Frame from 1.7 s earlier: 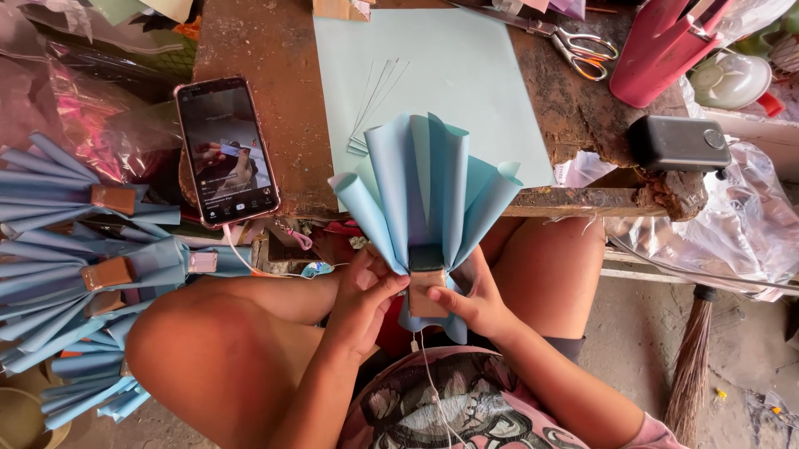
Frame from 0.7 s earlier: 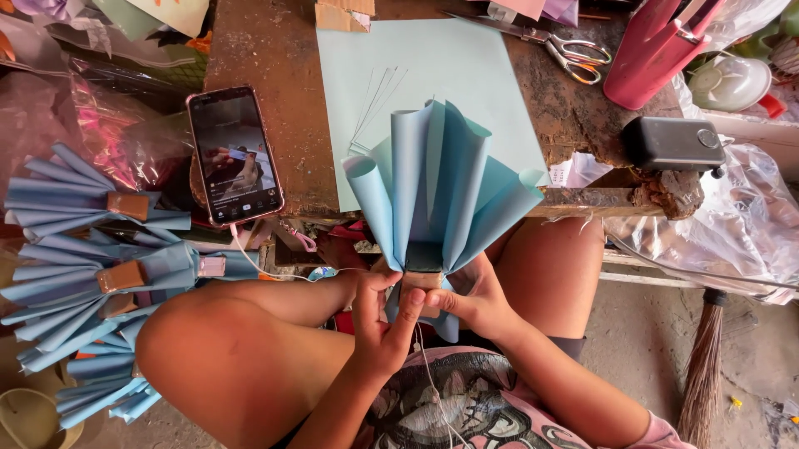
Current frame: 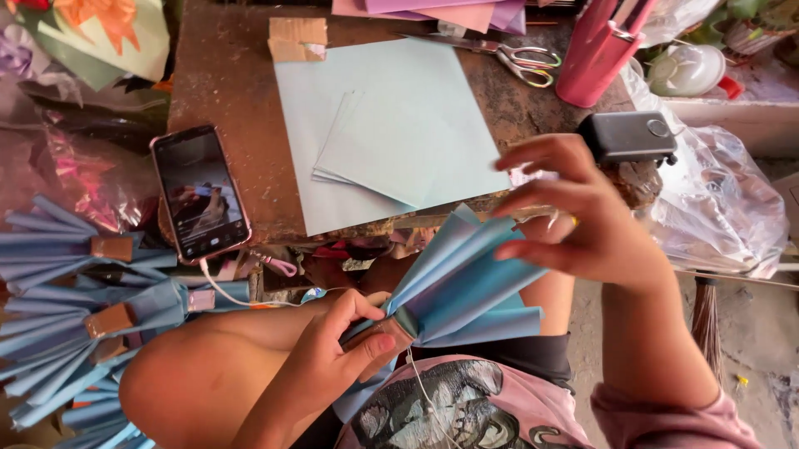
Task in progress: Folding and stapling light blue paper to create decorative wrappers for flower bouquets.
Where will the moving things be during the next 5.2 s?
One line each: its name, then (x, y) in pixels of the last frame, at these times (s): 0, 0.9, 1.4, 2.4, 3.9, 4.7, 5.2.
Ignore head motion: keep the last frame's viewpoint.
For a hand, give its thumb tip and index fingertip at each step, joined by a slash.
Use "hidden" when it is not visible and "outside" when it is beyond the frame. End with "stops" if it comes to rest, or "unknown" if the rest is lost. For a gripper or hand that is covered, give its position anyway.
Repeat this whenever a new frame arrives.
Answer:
light blue pleated bouquet wrapper with cardboard base: (439, 297) (621, 189) (661, 157) (691, 96) (676, 67) (680, 117) (666, 125)
strip of clear tape: hidden hidden hidden (655, 34) hidden (604, 92) (599, 90)
left hand: (390, 339)/(378, 325) (550, 213)/(541, 190) (626, 160)/(612, 148) (643, 111)/(633, 99) (631, 76)/(626, 74) (630, 129)/(619, 120) (610, 136)/(593, 117)
right hand: (500, 261)/(493, 220) (798, 71)/outside outside/(665, 6) (655, 139)/(643, 158) (646, 123)/(654, 139) (619, 39)/(616, 55) (618, 35)/(619, 47)

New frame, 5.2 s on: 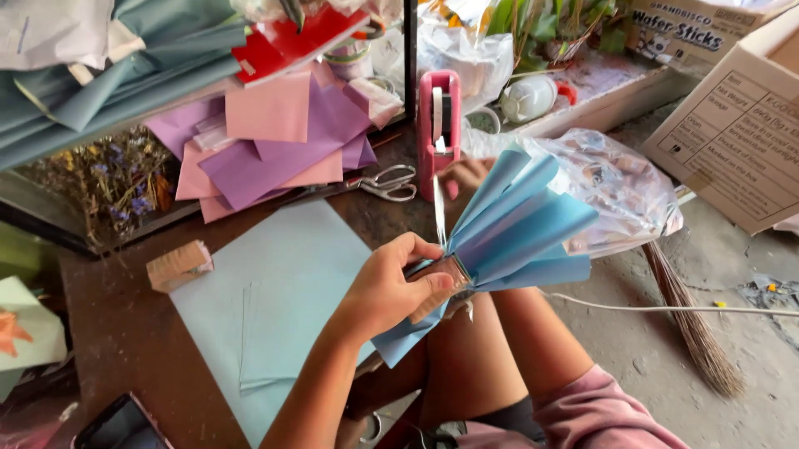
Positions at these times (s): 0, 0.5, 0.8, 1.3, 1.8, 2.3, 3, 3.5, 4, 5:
light blue pleated bouquet wrapper with cardboard base: (489, 249) (423, 310) (273, 345) (195, 439) (219, 421) (329, 415) (298, 431) outside outside outside
strip of clear tape: (439, 212) (401, 299) (370, 368) outside outside hidden hidden hidden hidden hidden
left hand: (451, 279)/(436, 257) (377, 372)/(363, 352) (233, 444)/(211, 417) outside outside outside outside outside outside outside
right hand: (431, 167)/(436, 176) (365, 260)/(372, 262) (365, 346)/(381, 340) outside outside outside outside/(354, 428) outside/(374, 389) (394, 401)/(404, 371) outside/(393, 424)

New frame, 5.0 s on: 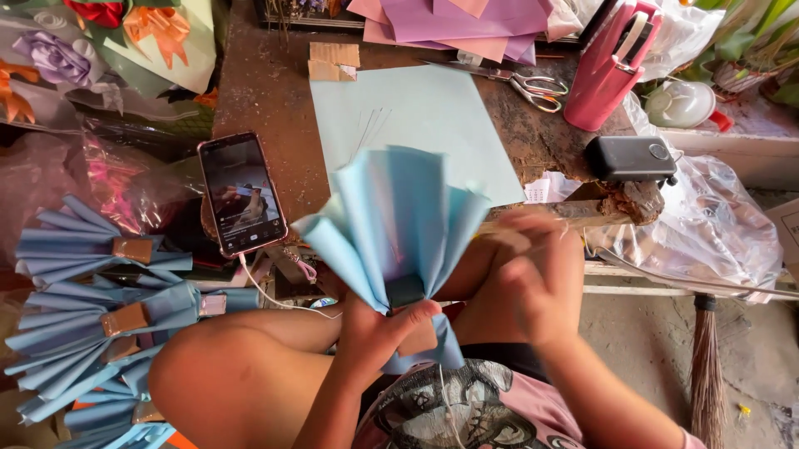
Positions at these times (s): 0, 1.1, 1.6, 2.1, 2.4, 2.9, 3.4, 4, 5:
light blue pleated bouquet wrapper with cardboard base: (397, 256) (393, 247) (371, 226) (315, 141) (321, 141) (322, 147) stops
small light blue paper square: (406, 135) (406, 135) (406, 135) (427, 147) (423, 151) (421, 141) (412, 210) (414, 209) (408, 237)
left hand: (435, 303)/(406, 258) (429, 313)/(429, 297) (403, 278)/(403, 237) (337, 167)/(266, 139) (354, 162)/(283, 118) (438, 245)/(448, 234) (418, 242)/(413, 219) (427, 262)/(419, 230) (443, 258)/(431, 249)
right hand: (511, 266)/(512, 230) (434, 319)/(429, 274) (426, 308)/(416, 256) (463, 151)/(474, 139) (444, 190)/(446, 160) (459, 176)/(463, 172) (415, 276)/(423, 270) (483, 221)/(490, 220) (457, 256)/(485, 241)

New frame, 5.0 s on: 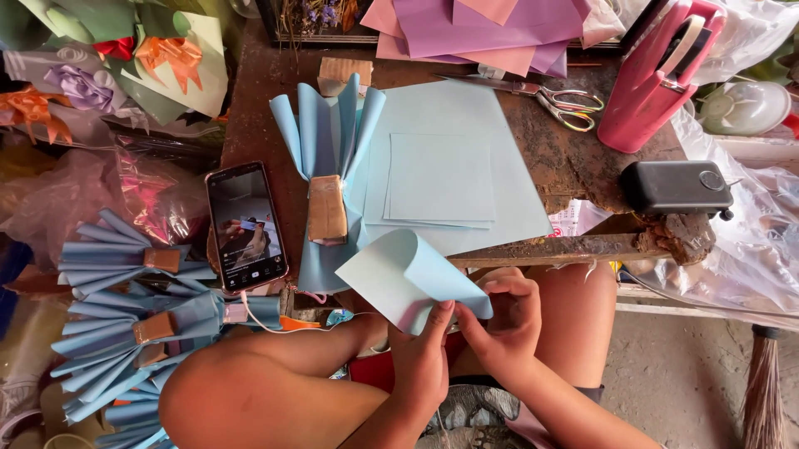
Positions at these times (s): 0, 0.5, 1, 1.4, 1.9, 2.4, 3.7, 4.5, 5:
light blue pleated bouquet wrapper with cardboard base: (327, 178) (327, 178) (327, 178) (327, 178) (327, 178) (327, 161) (388, 279) stops
small light blue paper square: (409, 281) (435, 299) (415, 289) (407, 304) (434, 281) (464, 272) (434, 257) (441, 260) (449, 265)
left hand: (447, 302)/(437, 289) (453, 321)/(470, 290) (435, 307)/(448, 277) (410, 287)/(402, 258) (450, 310)/(439, 311) (335, 171)/(279, 149) (422, 317)/(387, 282) (423, 316)/(387, 280) (429, 322)/(399, 279)
right hand: (460, 306)/(491, 292) (467, 322)/(467, 322) (445, 335)/(451, 324) (439, 337)/(453, 342) (456, 325)/(452, 320) (483, 317)/(484, 321) (429, 297)/(441, 310) (440, 310)/(436, 314) (438, 312)/(439, 312)

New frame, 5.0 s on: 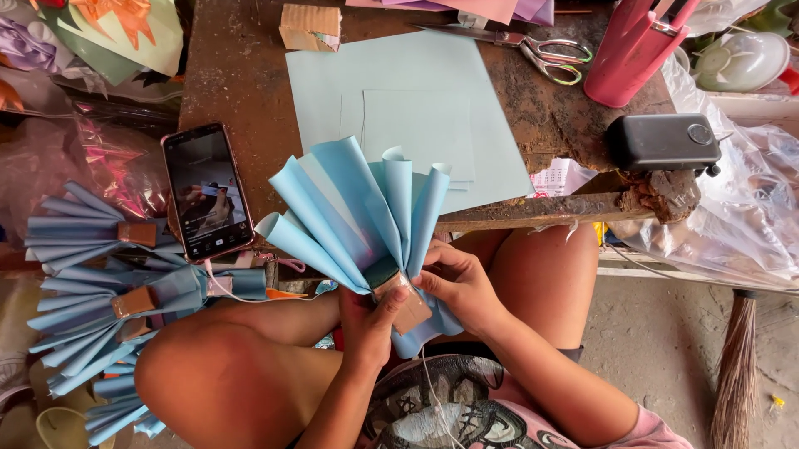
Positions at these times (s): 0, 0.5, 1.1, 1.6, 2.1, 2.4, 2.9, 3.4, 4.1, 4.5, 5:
light blue pleated bouquet wrapper with cardboard base: (370, 243) (374, 242) (370, 245) (372, 245) (371, 244) (371, 247) (363, 229) (320, 163) (302, 169) stops
small light blue paper square: (424, 227) (422, 220) (422, 227) (426, 223) (424, 230) (431, 233) (439, 216) (463, 207) (458, 174) (440, 169) (431, 162)
left hand: (402, 285)/(374, 243) (397, 288)/(368, 244) (396, 282)/(368, 247) (400, 285)/(369, 251) (398, 282)/(361, 250) (404, 291)/(371, 255) (398, 281)/(368, 254) (385, 205)/(333, 161) (441, 210)/(390, 164) (446, 205)/(433, 144) (437, 208)/(455, 173)
right hand: (413, 275)/(414, 276) (416, 264)/(422, 272) (413, 269)/(411, 272) (415, 270)/(421, 264) (415, 274)/(416, 271) (421, 275)/(414, 272) (435, 252)/(439, 248) (493, 240)/(491, 242) (508, 253)/(563, 167) (497, 191)/(504, 177) (461, 213)/(468, 200)

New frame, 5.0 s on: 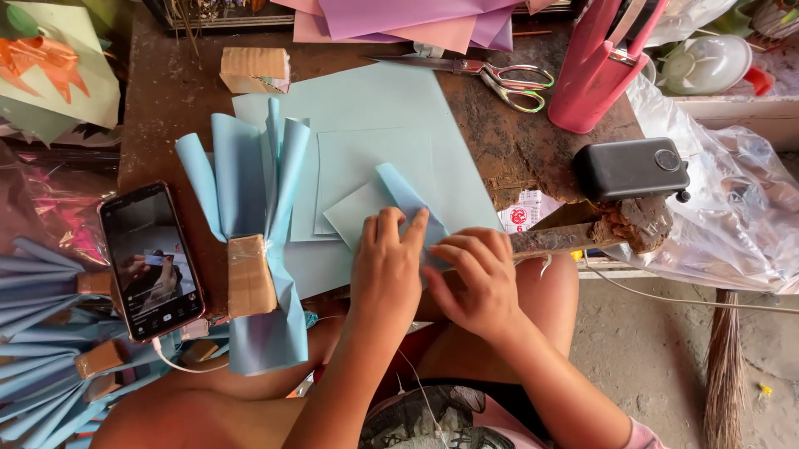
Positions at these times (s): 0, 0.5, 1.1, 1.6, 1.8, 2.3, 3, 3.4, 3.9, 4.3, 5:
light blue pleated bouquet wrapper with cardboard base: (252, 231) (252, 231) (252, 231) (252, 231) (252, 231) (252, 231) (252, 231) (252, 231) (257, 227) (339, 296) (340, 295)
small light blue paper square: (393, 210) (391, 203) (388, 199) (419, 257) (426, 275) (411, 299) (377, 338) (387, 330) (408, 265) (393, 271) (392, 272)
left hand: (405, 254)/(420, 216) (424, 238)/(417, 205) (430, 226)/(414, 203) (406, 286)/(405, 266) (416, 316)/(409, 281) (419, 322)/(405, 301) (398, 345)/(397, 307) (380, 348)/(344, 278) (259, 266)/(217, 241) (372, 354)/(333, 313) (380, 352)/(335, 324)
right hand: (426, 267)/(433, 251) (434, 253)/(458, 244) (429, 254)/(445, 251) (403, 369)/(426, 324) (415, 350)/(448, 287) (418, 340)/(424, 318) (417, 372)/(425, 362) (421, 350)/(430, 348) (430, 308)/(436, 302) (393, 301)/(402, 303) (386, 320)/(403, 324)

